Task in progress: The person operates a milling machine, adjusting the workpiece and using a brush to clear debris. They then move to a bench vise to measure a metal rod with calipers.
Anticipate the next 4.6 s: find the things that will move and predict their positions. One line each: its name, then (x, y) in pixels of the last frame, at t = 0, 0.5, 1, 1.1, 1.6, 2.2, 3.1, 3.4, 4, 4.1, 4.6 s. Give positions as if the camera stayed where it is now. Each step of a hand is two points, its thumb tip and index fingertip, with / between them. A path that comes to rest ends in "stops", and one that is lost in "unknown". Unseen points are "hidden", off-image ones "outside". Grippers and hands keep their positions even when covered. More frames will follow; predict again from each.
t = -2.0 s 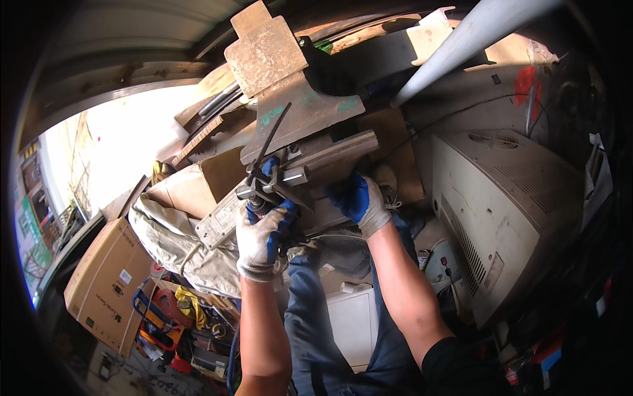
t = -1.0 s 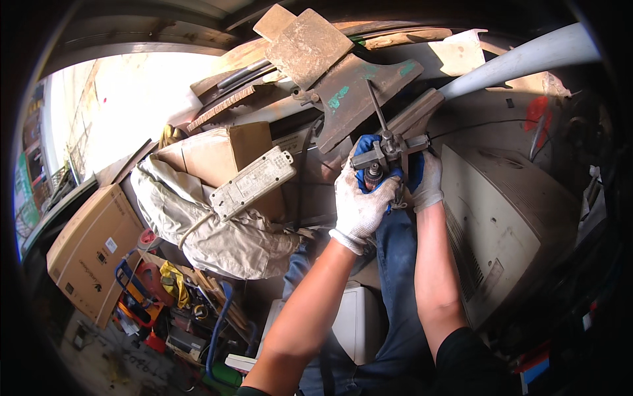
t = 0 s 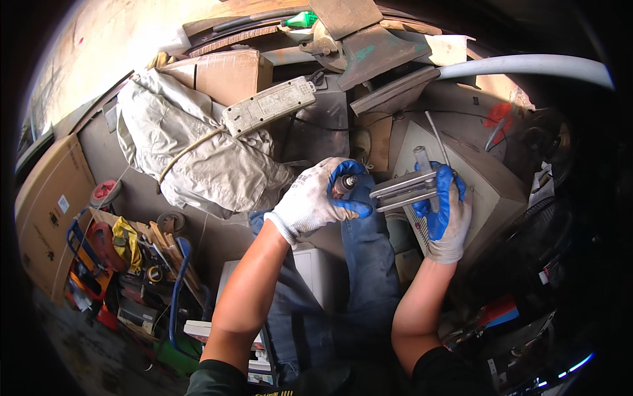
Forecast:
steel gear puller: (415, 185) (416, 186) (421, 188) (421, 188) (421, 190) (408, 134) (376, 96) (376, 95) (368, 96) stops
small motor rotor with bearing: (344, 184) (357, 194) (365, 193) (365, 194) (366, 192) (369, 141) (358, 101) (357, 99) (355, 101) (357, 100) (360, 99)
left hand: (366, 217)/(357, 170) (376, 223)/(369, 163) (378, 225)/(379, 162) (377, 225)/(378, 163) (380, 221)/(378, 164) (383, 158)/(376, 117) (385, 122)/(350, 66) (383, 122)/(351, 64) (382, 118)/(357, 64) stops
right hand: (436, 182)/(437, 165) (462, 183)/(447, 164) (427, 202)/(466, 172) (423, 205)/(464, 174) (423, 208)/(466, 177) (421, 126)/(428, 110) (382, 89)/(393, 74) (375, 91)/(394, 75) (368, 94)/(383, 76) (371, 94)/(387, 76) (368, 93)/(391, 72)

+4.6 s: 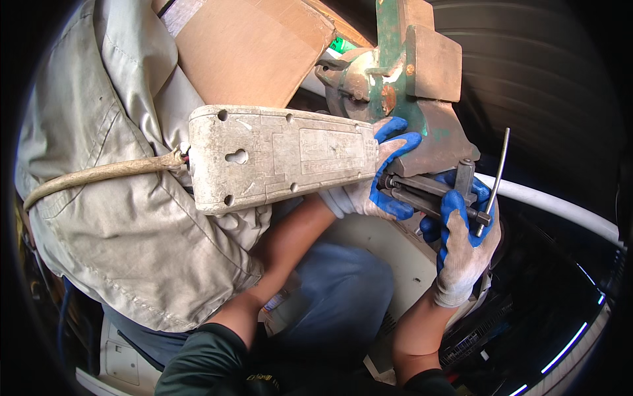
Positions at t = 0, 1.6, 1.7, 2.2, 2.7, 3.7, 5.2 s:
steel gear puller: (435, 196) (440, 199) (433, 198) (437, 199) (444, 193) (448, 195) (443, 198)
bench vise handle: hidden (397, 218) (397, 218) (397, 218) (397, 218) (391, 202) (376, 196)
left hand: (407, 216)/(413, 135) (405, 217)/(430, 165) stops
right hand: (453, 200)/(472, 178) (446, 227)/(464, 205) (438, 228)/(459, 210) (437, 225)/(460, 208) (447, 242)/(444, 224) (387, 178)/(385, 171) (359, 190)/(363, 182)

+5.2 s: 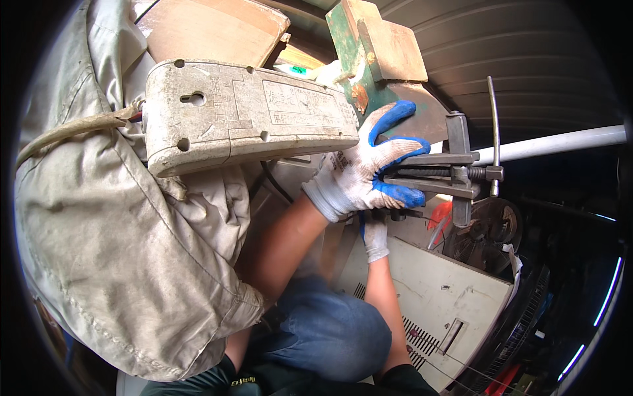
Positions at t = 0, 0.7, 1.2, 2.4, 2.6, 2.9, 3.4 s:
steel gear puller: (443, 172) (443, 170) (447, 173) (445, 158) (448, 156) (450, 161) (438, 160)
bench vise handle: (376, 214) (404, 220) (398, 215) (412, 214) (383, 217) (396, 210) (387, 214)
left hand: (415, 205)/(419, 144) (416, 200)/(418, 143) (416, 199)/(420, 143) (413, 199)/(422, 137) (408, 191)/(421, 135) (417, 201)/(427, 136) (409, 200)/(417, 138)
right hand: (357, 215)/(360, 206) (426, 232)/(416, 240) (418, 178)/(405, 165) (438, 221)/(444, 207) (343, 252)/(344, 231) (377, 210)/(374, 198) (358, 257)/(359, 235)

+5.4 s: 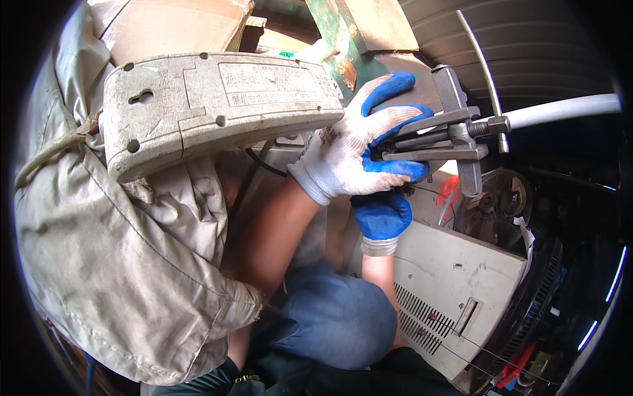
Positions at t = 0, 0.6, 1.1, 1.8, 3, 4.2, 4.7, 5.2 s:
steel gear puller: (445, 136) (447, 136) (446, 140) (451, 140) (448, 141) (428, 147) (429, 146) (425, 142)
small motor rotor with bearing: (380, 150) (380, 151) (376, 150) (381, 150) (378, 151) hidden hidden (361, 140)
bench vise handle: (388, 194) (416, 196) (440, 198) (401, 211) (413, 189) (394, 195) stops
left hand: (411, 173)/(421, 110) (413, 179)/(425, 114) (411, 177)/(421, 111) (417, 178)/(427, 115) (412, 178)/(422, 118) (419, 191)/(417, 97) (419, 179)/(399, 76) (393, 186)/(378, 99)
right hand: (393, 189)/(382, 178) (416, 188)/(405, 174) (400, 194)/(415, 179) (401, 201)/(410, 191) (439, 176)/(443, 165) (435, 153)/(461, 112) (446, 144)/(462, 115) (453, 139)/(467, 110)

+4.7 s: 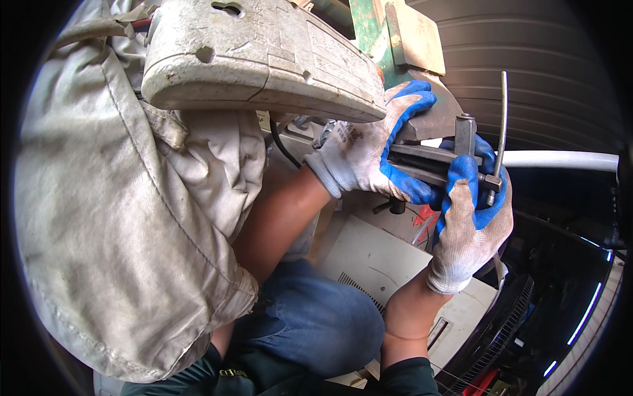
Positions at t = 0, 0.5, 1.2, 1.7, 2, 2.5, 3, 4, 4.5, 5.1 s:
bench vise handle: (390, 206) (390, 206) (390, 206) (390, 206) (390, 206) (389, 204) (373, 205) (377, 217) (409, 203) (388, 200)
left hand: (420, 195)/(425, 97) (398, 197)/(396, 113) (402, 185)/(386, 112) (404, 162)/(391, 112) (397, 153)/(389, 108) (388, 146)/(385, 103) (395, 151)/(385, 103) (401, 156)/(386, 105) stops
right hand: (462, 166)/(476, 145) (467, 164)/(481, 141) (470, 166)/(481, 146) (477, 173)/(490, 143) (517, 205)/(510, 170) (386, 209)/(416, 190) (373, 204)/(365, 199) (369, 226)/(361, 213) (452, 200)/(442, 193) (342, 201)/(341, 188)

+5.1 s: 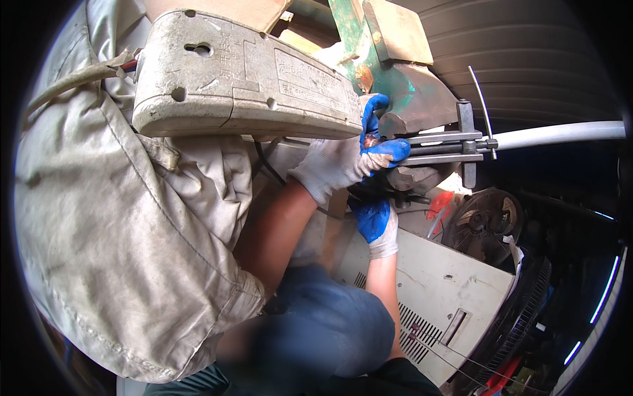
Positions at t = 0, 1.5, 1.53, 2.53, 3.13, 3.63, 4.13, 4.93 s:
steel gear puller: (448, 148) (454, 152) (454, 155) (457, 162) (455, 157) (455, 159) (461, 157) (450, 140)
small motor rotor with bearing: (371, 142) (380, 142) (380, 142) (394, 158) hidden hidden hidden hidden
left hand: (404, 153)/(384, 103) (406, 153)/(392, 102) (409, 159)/(393, 102) (423, 192)/(421, 109) (428, 185)/(434, 122) (429, 191)/(435, 126) (432, 188)/(438, 126) (422, 178)/(417, 107)
right hand: (355, 202)/(353, 189) (481, 157)/(474, 141) (480, 159)/(475, 142) (474, 175)/(492, 151) (468, 166)/(493, 142) (462, 168)/(486, 144) (499, 161)/(501, 139) (500, 224)/(489, 196)

